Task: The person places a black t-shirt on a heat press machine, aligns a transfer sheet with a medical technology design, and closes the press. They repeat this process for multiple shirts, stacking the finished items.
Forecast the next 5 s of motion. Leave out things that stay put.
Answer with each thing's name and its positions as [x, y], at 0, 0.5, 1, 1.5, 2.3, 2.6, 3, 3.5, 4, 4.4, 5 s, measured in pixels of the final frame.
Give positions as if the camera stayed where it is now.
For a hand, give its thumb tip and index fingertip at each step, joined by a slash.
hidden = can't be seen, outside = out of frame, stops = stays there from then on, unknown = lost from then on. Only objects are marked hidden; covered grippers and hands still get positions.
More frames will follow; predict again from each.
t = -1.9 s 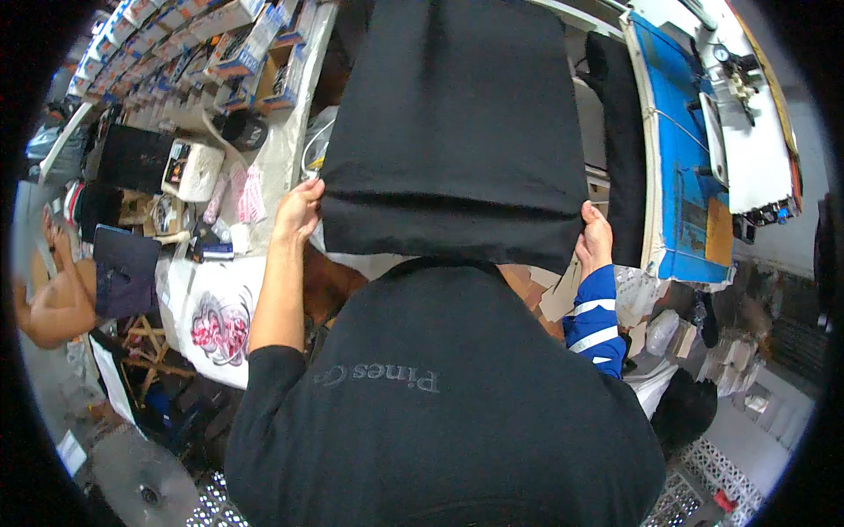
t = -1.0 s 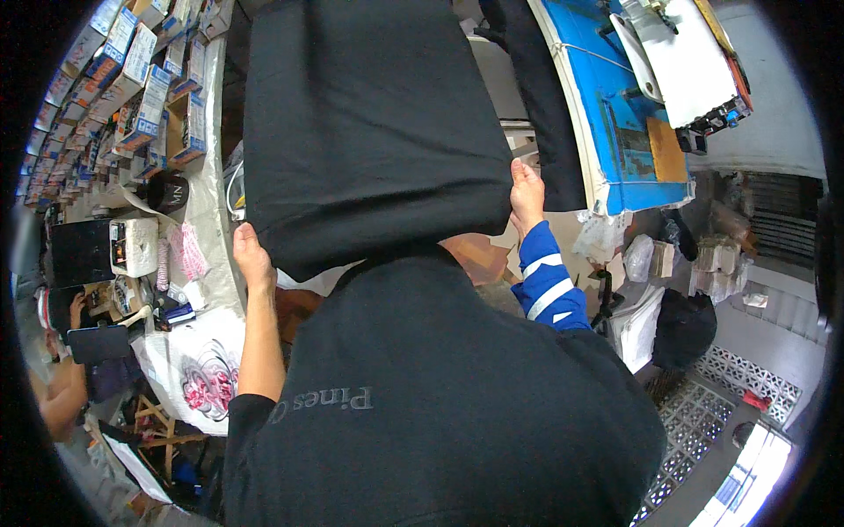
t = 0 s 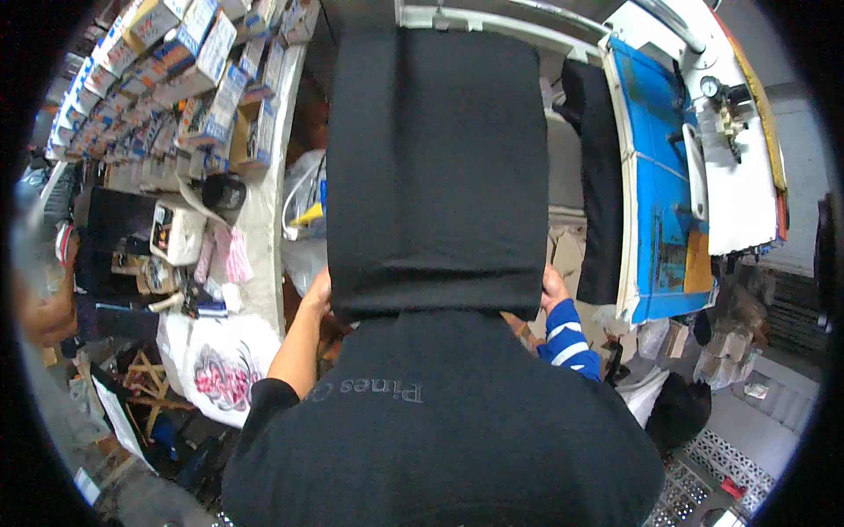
black t-shirt: [438, 171] [434, 159] [432, 160] [435, 157] [436, 154] [433, 157] [440, 162] [434, 173] [435, 172] [431, 190] [439, 181]
left hand: [343, 259]/[356, 265] [307, 87]/[334, 91] [332, 80]/[339, 78] [314, 65]/[310, 74] [425, 59]/[422, 45] [392, 75]/[381, 53] [374, 298]/[363, 262] [318, 251]/[326, 246] [315, 256]/[324, 255] [315, 258]/[323, 255] [319, 261]/[331, 256]
right hand: [534, 254]/[518, 254] [553, 98]/[535, 100] [527, 83]/[520, 86] [542, 76]/[546, 88] [446, 69]/[459, 50] [470, 83]/[490, 62] [496, 300]/[506, 267] [548, 243]/[540, 240] [556, 247]/[548, 244] [565, 264]/[557, 260] [547, 261]/[540, 259]

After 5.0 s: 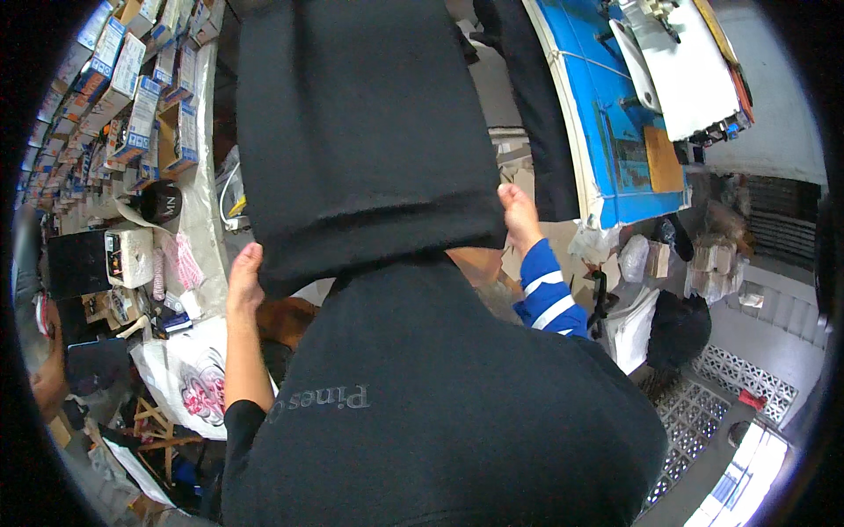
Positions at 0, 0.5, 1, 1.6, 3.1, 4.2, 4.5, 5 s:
black t-shirt: [367, 132] [363, 118] [360, 114] [391, 98] [370, 121] stops
small pink logo transfer sheet: hidden hidden hidden hidden [163, 243] [399, 51] [397, 48] [392, 43]
left hand: [262, 240]/[274, 233] [215, 98]/[227, 96] [230, 69]/[236, 73] [264, 61]/[267, 65] [167, 247]/[164, 246] [370, 6]/[389, 0] outside [354, 53]/[357, 38]
right hand: [498, 190]/[491, 189] [481, 40]/[477, 44] [464, 18]/[466, 23] [478, 28]/[474, 32] [422, 157]/[423, 148] [423, 44]/[428, 44] [421, 41]/[424, 40] [414, 35]/[419, 31]

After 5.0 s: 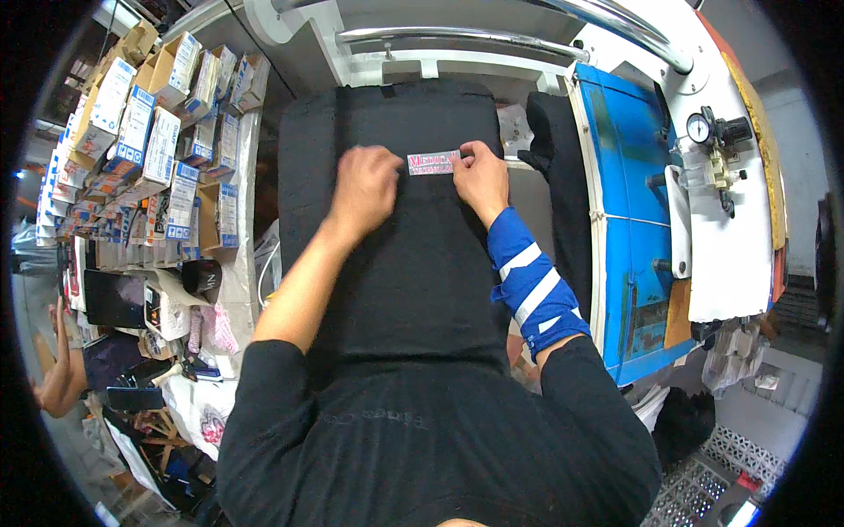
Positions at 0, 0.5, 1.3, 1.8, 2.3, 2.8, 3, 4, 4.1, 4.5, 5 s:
left hand: [393, 177]/[397, 159] [421, 184]/[418, 156] [416, 190]/[415, 168] [414, 185]/[413, 166] [413, 185]/[414, 167] [413, 185]/[413, 167] [412, 184]/[413, 166] [408, 171]/[407, 163] [403, 165]/[402, 158] [399, 177]/[399, 162] [402, 175]/[402, 160]
right hand: [457, 158]/[463, 150] [447, 181]/[464, 158] stops

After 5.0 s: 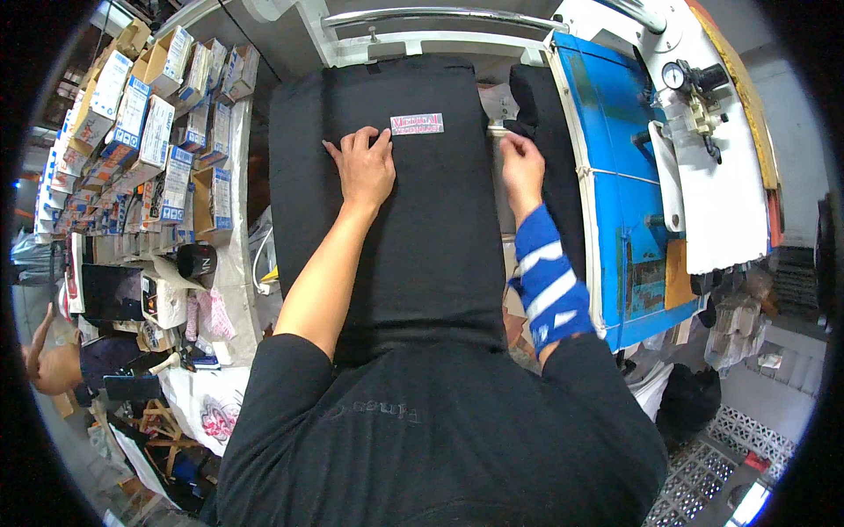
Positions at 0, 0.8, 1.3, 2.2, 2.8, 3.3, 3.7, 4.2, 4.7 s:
black t-shirt: [557, 165] [557, 165] [557, 165] [557, 165] [557, 165] [557, 165] [585, 163] [567, 192] [582, 259]
blue and white heat press head: [655, 180] [654, 197] [656, 187] [652, 185] [562, 217] [450, 216] [399, 195] stops
left hand: [387, 148]/[386, 133] [381, 134]/[382, 121] [383, 132]/[383, 121] [385, 132]/[385, 123] [341, 141]/[333, 125] [219, 294]/[212, 282] [288, 411]/[300, 394] [580, 253]/[591, 239] [613, 431]/[628, 403]
right hand: [503, 141]/[503, 139] [694, 255]/[706, 252] [694, 246]/[706, 244] [692, 253]/[698, 252] [592, 296]/[658, 284] [430, 328]/[523, 296] [558, 285]/[570, 284] [683, 417]/[683, 397] [637, 456]/[623, 457]

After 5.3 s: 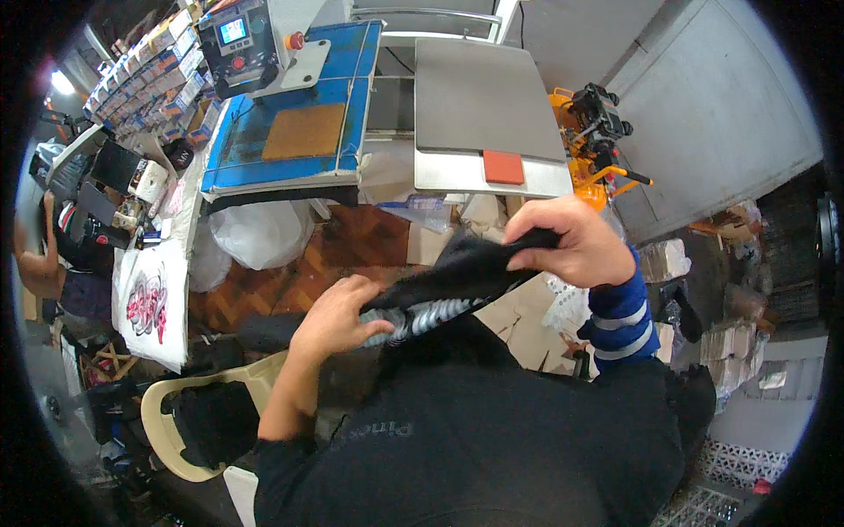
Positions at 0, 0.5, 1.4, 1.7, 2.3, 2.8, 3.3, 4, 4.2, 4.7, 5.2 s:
black t-shirt: [448, 287] [455, 245] [488, 164] [489, 157] [493, 147] [502, 124] [504, 58] [469, 143] [465, 138] [470, 136] [476, 137]
left hand: [386, 321]/[380, 290] [340, 231]/[338, 220] [362, 142]/[363, 127] [358, 133]/[360, 119] [357, 106]/[357, 91] [380, 50]/[370, 49] outside [395, 36]/[392, 40] [399, 34]/[395, 35] [461, 54]/[461, 48] [428, 66]/[421, 53]
right hand: [510, 266]/[507, 242] [597, 211]/[588, 201] [601, 160]/[600, 151] [615, 156]/[615, 149] [635, 149]/[631, 138] [656, 111]/[655, 112] [656, 28]/[658, 27] [542, 62]/[540, 62] [536, 56]/[539, 56] [483, 59]/[486, 52] [525, 75]/[533, 68]

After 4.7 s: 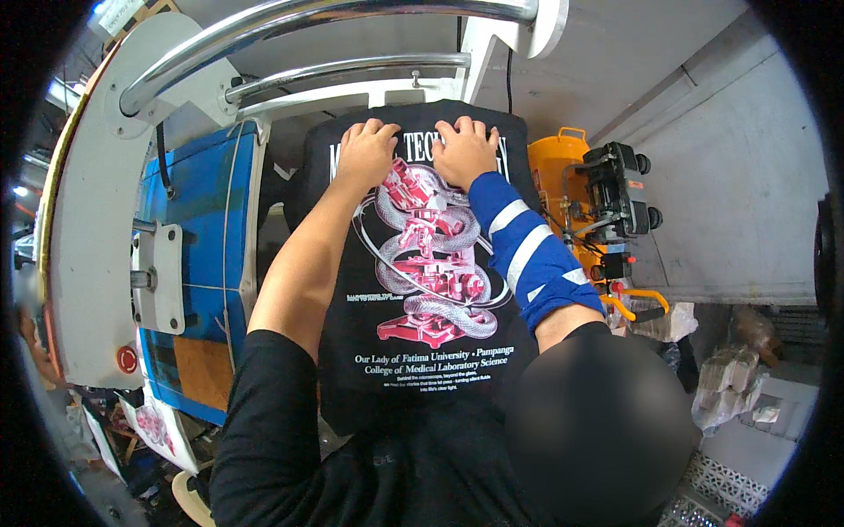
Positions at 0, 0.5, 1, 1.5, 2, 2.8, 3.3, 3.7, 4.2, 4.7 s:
black t-shirt: [422, 257] [428, 265] [427, 274] [429, 270] [426, 271] [425, 257] [423, 252] [426, 251] [423, 285] [425, 299]
left hand: [396, 141]/[398, 127] [345, 180]/[334, 155] [307, 295]/[312, 292] [306, 269]/[315, 267] [309, 203]/[309, 190] [389, 132]/[387, 123] [312, 131]/[305, 136] [402, 140]/[404, 122] [347, 318]/[330, 292] [408, 357]/[408, 328]
right hand: [433, 146]/[438, 128] [500, 169]/[514, 149] [544, 287]/[537, 292] [545, 236]/[528, 240] [538, 197]/[539, 188] [435, 139]/[441, 125] [519, 123]/[526, 125] [430, 145]/[434, 122] [491, 301]/[509, 269] [423, 374]/[444, 338]

